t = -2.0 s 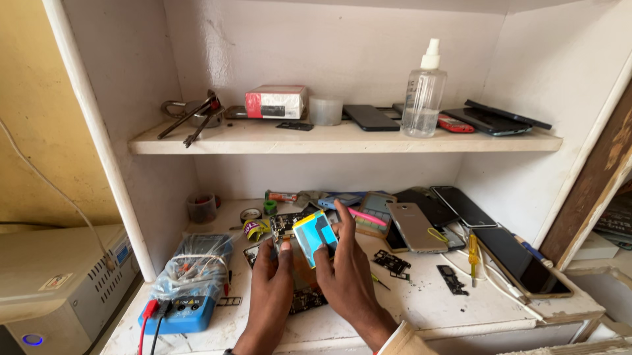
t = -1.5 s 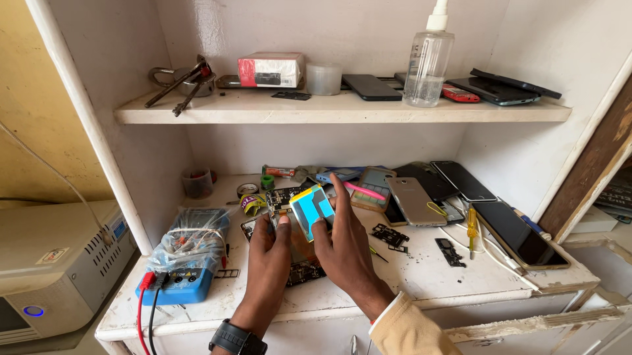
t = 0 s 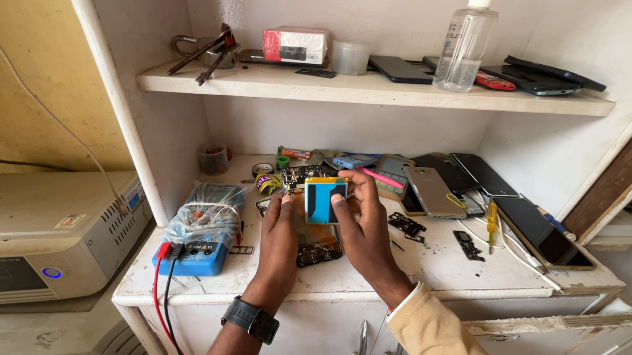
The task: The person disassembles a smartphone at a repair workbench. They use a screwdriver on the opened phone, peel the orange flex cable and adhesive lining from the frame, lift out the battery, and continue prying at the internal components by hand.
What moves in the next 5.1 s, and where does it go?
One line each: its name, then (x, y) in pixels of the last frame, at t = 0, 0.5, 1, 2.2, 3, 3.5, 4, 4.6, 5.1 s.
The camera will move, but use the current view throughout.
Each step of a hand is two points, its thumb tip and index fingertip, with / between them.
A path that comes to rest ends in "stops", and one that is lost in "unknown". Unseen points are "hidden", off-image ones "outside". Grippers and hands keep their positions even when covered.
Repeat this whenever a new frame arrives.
opened smartphone frame with orange flex cable: (311, 217) (309, 215) (309, 215) (308, 213) (308, 214) (305, 212) (302, 203) (301, 204) (297, 207)
blue and silver phone battery: (325, 200) (313, 207) (317, 212) (339, 186) (344, 201) (324, 205) (307, 219) (312, 215) (321, 212)
left hand: (287, 200)/(300, 193) (284, 199)/(298, 190) (283, 198)/(296, 188) (282, 198)/(293, 186) (283, 199)/(288, 187) (283, 198)/(293, 188) (277, 199)/(279, 186) (279, 197)/(287, 183) (275, 197)/(282, 181)
right hand: (337, 196)/(340, 176) (326, 202)/(325, 179) (332, 200)/(326, 182) (342, 194)/(350, 189) (364, 199)/(359, 204) (329, 215)/(330, 203) (298, 252)/(302, 221) (306, 244)/(312, 189) (319, 232)/(329, 179)

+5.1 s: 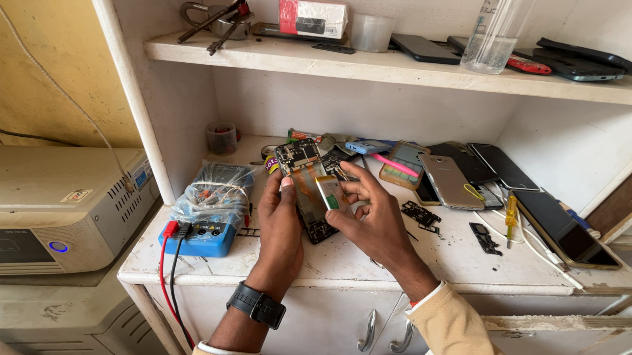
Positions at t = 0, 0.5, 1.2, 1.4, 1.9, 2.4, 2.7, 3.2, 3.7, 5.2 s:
opened smartphone frame with orange flex cable: (308, 190) (314, 188) (315, 188) (315, 188) (317, 189) (322, 192) (326, 193) (331, 193) (325, 191) (280, 178)
blue and silver phone battery: (333, 197) (340, 184) (329, 191) (327, 193) (320, 196) (324, 198) (327, 199) (331, 196) (330, 192) (334, 219)
left hand: (286, 179)/(293, 163) (292, 177)/(296, 158) (295, 178)/(299, 161) (295, 178)/(300, 160) (293, 178)/(300, 161) (299, 179)/(312, 164) (304, 179)/(317, 167) (321, 196)/(310, 170) (309, 191)/(303, 171) (258, 188)/(253, 172)
right hand: (330, 217)/(342, 163) (323, 205)/(350, 149) (315, 216)/(329, 160) (315, 215)/(326, 161) (334, 197)/(318, 175) (336, 191)/(329, 174) (339, 193)/(336, 189) (346, 187)/(341, 187) (322, 203)/(346, 166) (405, 197)/(411, 191)

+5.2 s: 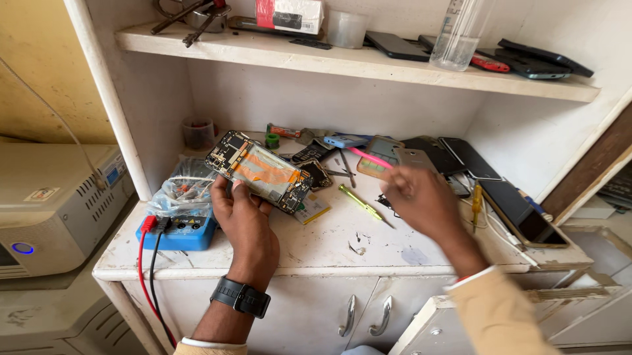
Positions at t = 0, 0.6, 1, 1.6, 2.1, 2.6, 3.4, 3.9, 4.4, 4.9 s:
opened smartphone frame with orange flex cable: (260, 172) (275, 175) (294, 179) (289, 180) (271, 174) (274, 174) (280, 176) (282, 176) (284, 176) (297, 181)
black plastic motherboard cover: (386, 201) (394, 201) (380, 187) (334, 184) (337, 195) (339, 200) (339, 200) (339, 200) (339, 200) hidden
small black speaker module: (454, 224) (454, 224) (454, 224) (454, 224) (454, 224) (458, 225) (459, 225) (466, 222) (450, 187) (342, 205)
left hand: (238, 182)/(232, 167) (249, 179)/(248, 166) (271, 179)/(267, 163) (265, 176)/(261, 164) (249, 177)/(244, 163) (253, 177)/(248, 163) (257, 178)/(256, 164) (259, 178)/(258, 163) (263, 177)/(259, 164) (272, 179)/(272, 163)
right hand: (381, 188)/(387, 182) (399, 212)/(398, 187) (398, 184)/(387, 175) (352, 176)/(355, 161) (349, 190)/(348, 173) (451, 219)/(461, 223) (448, 243)/(450, 213) (449, 235)/(446, 213) (464, 178)/(453, 175) (361, 199)/(353, 193)

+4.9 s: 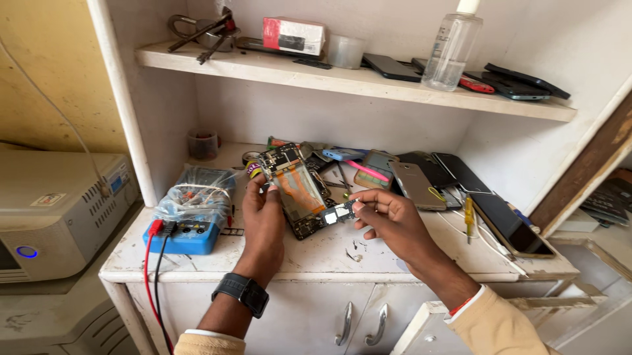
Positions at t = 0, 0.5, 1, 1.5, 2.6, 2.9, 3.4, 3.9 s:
small black speaker module: (340, 213) (317, 222) (312, 224) (312, 225) (308, 225) (308, 229) (320, 220) (332, 206)
right hand: (357, 208)/(350, 203) (337, 217)/(332, 210) (333, 218)/(331, 209) (332, 220)/(329, 210) (321, 223)/(330, 219) (314, 233)/(331, 207) (324, 236)/(326, 227) (341, 212)/(346, 211)

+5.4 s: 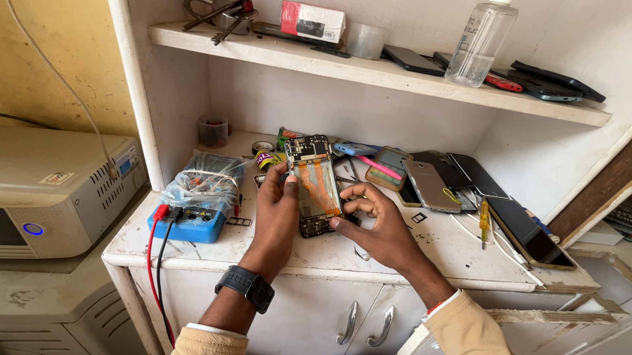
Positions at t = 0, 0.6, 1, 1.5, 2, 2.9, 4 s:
right hand: (331, 226)/(342, 200) (334, 224)/(345, 201) (335, 225)/(345, 197) (335, 225)/(334, 200) (334, 223)/(330, 202) stops

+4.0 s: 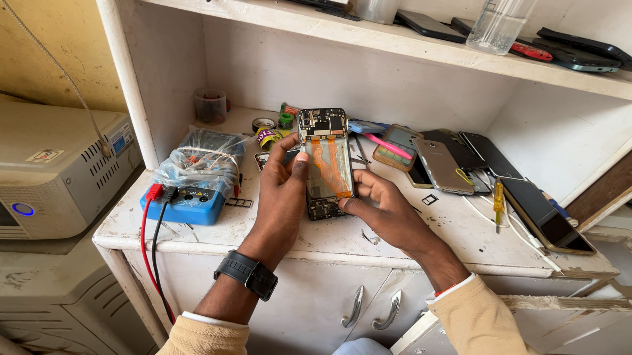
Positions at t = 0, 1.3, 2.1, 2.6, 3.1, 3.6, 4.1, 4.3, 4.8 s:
opened smartphone frame with orange flex cable: (327, 164) (329, 167) (327, 165) (328, 165) (329, 165) (324, 161) (344, 154) stops
left hand: (303, 155)/(305, 135) (306, 160)/(320, 148) (302, 158)/(314, 144) (305, 158)/(314, 141) (306, 159)/(315, 143) (299, 155)/(301, 137) (346, 188)/(346, 173) (345, 188)/(341, 177) (346, 189)/(342, 180)
right hand: (341, 205)/(335, 183) (346, 202)/(339, 177) (347, 200)/(339, 176) (344, 203)/(342, 177) (346, 203)/(341, 177) (353, 193)/(341, 173) (361, 184)/(348, 165) (360, 185)/(345, 166) (358, 188)/(350, 167)

